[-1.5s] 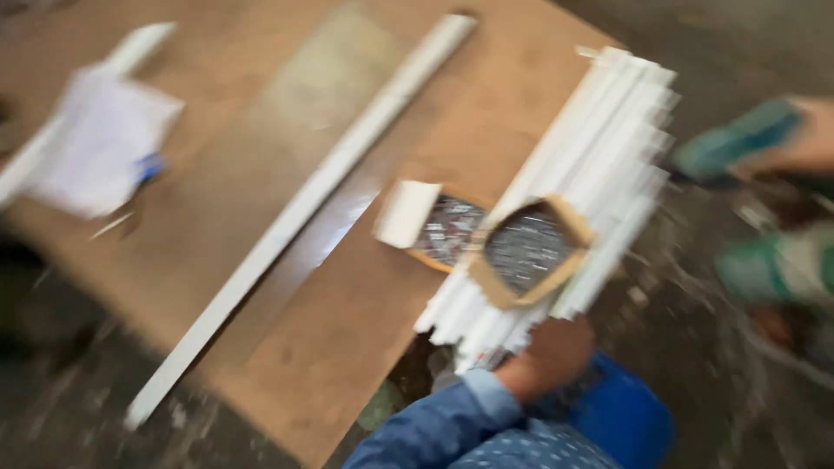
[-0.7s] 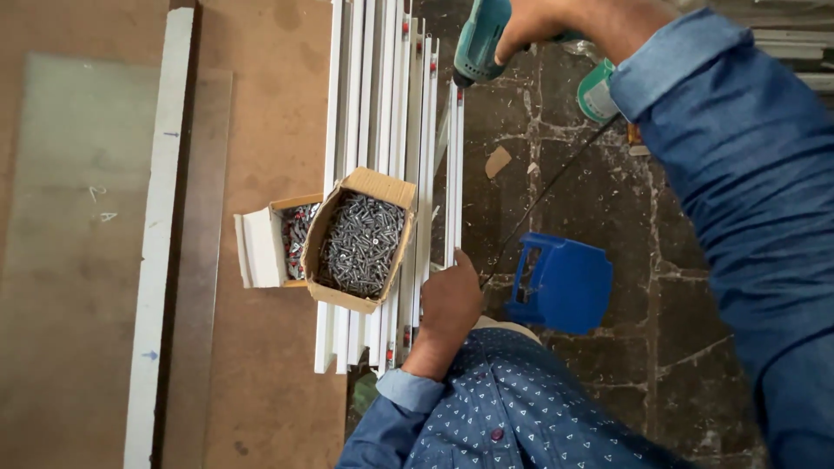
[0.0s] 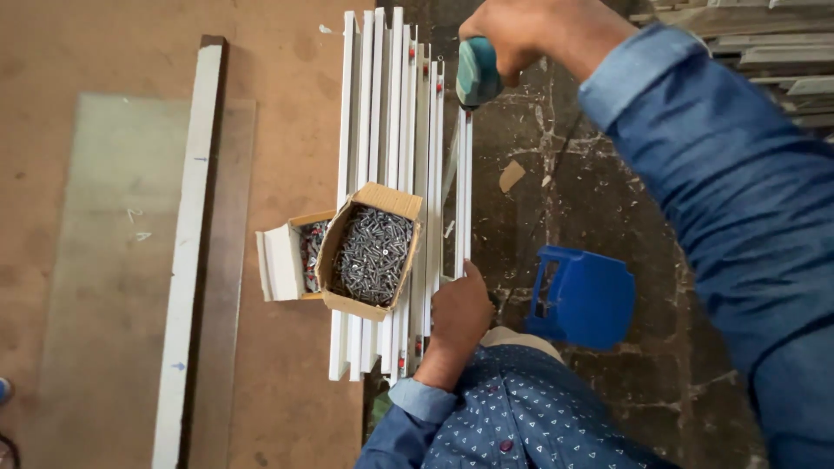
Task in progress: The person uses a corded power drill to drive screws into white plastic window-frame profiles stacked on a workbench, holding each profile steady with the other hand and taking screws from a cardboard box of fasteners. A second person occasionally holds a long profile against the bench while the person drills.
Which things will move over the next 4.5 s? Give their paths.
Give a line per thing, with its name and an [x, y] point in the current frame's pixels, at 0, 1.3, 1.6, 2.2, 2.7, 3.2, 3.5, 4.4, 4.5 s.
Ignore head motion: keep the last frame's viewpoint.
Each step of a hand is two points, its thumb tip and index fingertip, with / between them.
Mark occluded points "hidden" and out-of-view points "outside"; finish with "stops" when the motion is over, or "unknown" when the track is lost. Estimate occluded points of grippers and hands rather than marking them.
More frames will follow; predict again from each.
teal corded power drill: [478, 68] [546, 62] [627, 128] [614, 238] [621, 264] [627, 276] [614, 284] [599, 270] [614, 226]
white plastic window frame: [464, 215] [455, 209] [450, 203] [446, 212] stops
left hand: [475, 295]/[463, 261] [459, 281]/[454, 281] [451, 284]/[449, 287] [484, 261]/[476, 245] [477, 250]/[478, 258] [489, 246]/[494, 242] [477, 242]/[486, 244] [447, 254]/[460, 254] [465, 274]/[463, 264]
right hand: [515, 85]/[484, 46] [573, 85]/[549, 27] [642, 160]/[635, 127] [631, 269]/[627, 233] [646, 297]/[635, 250] [648, 313]/[642, 264] [630, 323]/[630, 273] [611, 313]/[631, 259] [616, 269]/[652, 215]

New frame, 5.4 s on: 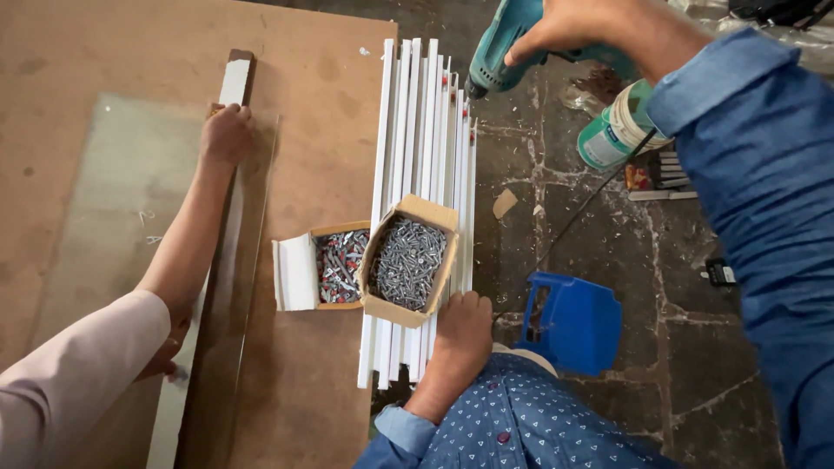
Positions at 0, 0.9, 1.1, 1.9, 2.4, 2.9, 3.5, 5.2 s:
teal corded power drill: [511, 39] [505, 42] [503, 41] [500, 42] [492, 42] [495, 39] [495, 43] hidden
right hand: [512, 63]/[534, 36] [507, 64]/[529, 42] [507, 65]/[530, 46] [495, 63]/[523, 44] [514, 52]/[514, 35] [527, 45]/[506, 36] [526, 50]/[509, 37] unknown

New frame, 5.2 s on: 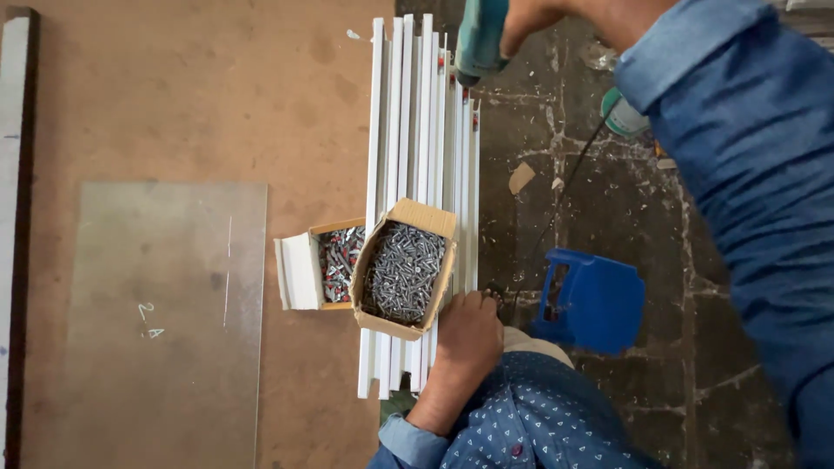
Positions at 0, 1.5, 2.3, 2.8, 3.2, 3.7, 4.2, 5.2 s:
teal corded power drill: hidden [649, 270] [650, 270] [688, 133] [549, 35] [523, 36] stops
left hand: [495, 318]/[492, 307] [502, 245]/[497, 231] [517, 252]/[511, 239] [519, 312]/[494, 283] [494, 336]/[477, 304] [492, 337]/[477, 307] [490, 335]/[477, 305] [484, 338]/[476, 307]

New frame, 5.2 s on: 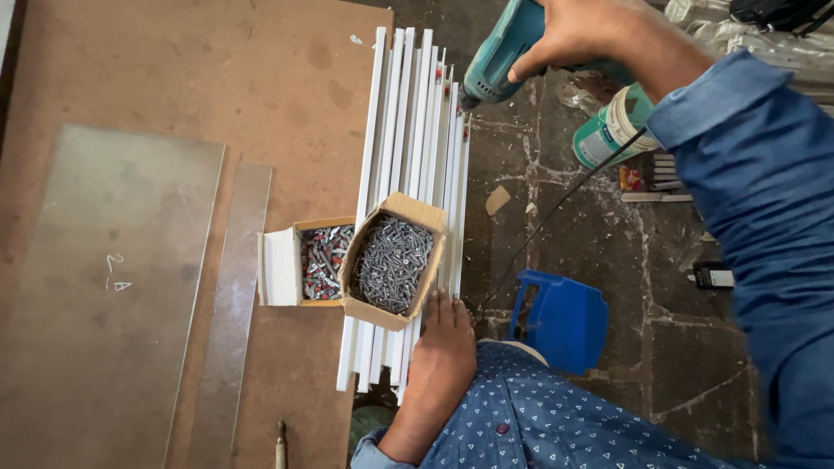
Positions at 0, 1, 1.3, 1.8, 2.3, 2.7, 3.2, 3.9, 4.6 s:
teal corded power drill: [506, 52] [485, 59] [482, 57] [478, 60] [477, 64] [477, 66] [529, 101] [617, 160] [583, 280]
left hand: [461, 334]/[454, 303] [461, 334]/[454, 301] [462, 335]/[454, 301] [461, 338]/[454, 302] [464, 337]/[454, 302] [464, 335]/[453, 301] [471, 333]/[452, 303] [460, 296]/[462, 279] [377, 246]/[373, 230]
right hand: [518, 77]/[532, 32] [491, 80]/[512, 59] [493, 81]/[516, 59] [491, 85]/[508, 60] [491, 89]/[507, 61] [489, 91]/[499, 57] unknown

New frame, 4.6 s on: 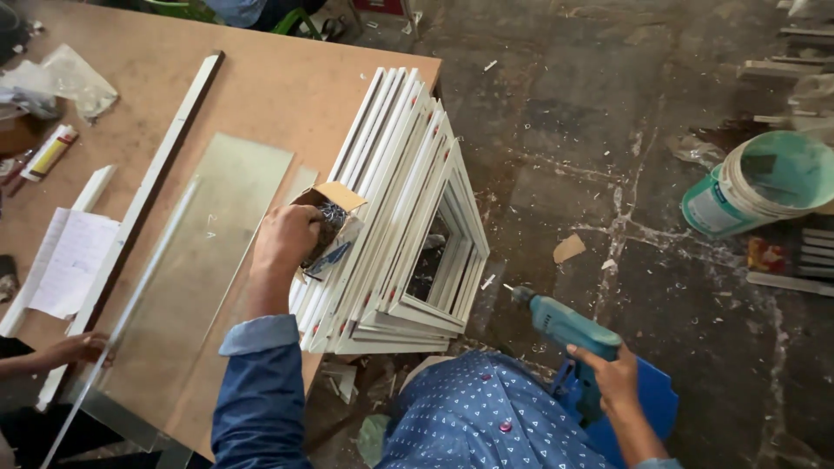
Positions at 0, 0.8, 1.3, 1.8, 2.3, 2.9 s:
teal corded power drill: [571, 327] [553, 311] [487, 223] [380, 107] [360, 129] [355, 134]
left hand: [316, 225]/[320, 214] [316, 234]/[316, 223] [313, 243]/[311, 229] [276, 298]/[271, 286] [250, 284]/[253, 265] [231, 274]/[233, 256]
right hand: [573, 350]/[588, 333] [555, 336]/[569, 313] [490, 254]/[515, 210] [387, 143]/[375, 102] [368, 193]/[355, 144] [379, 204]/[379, 160]

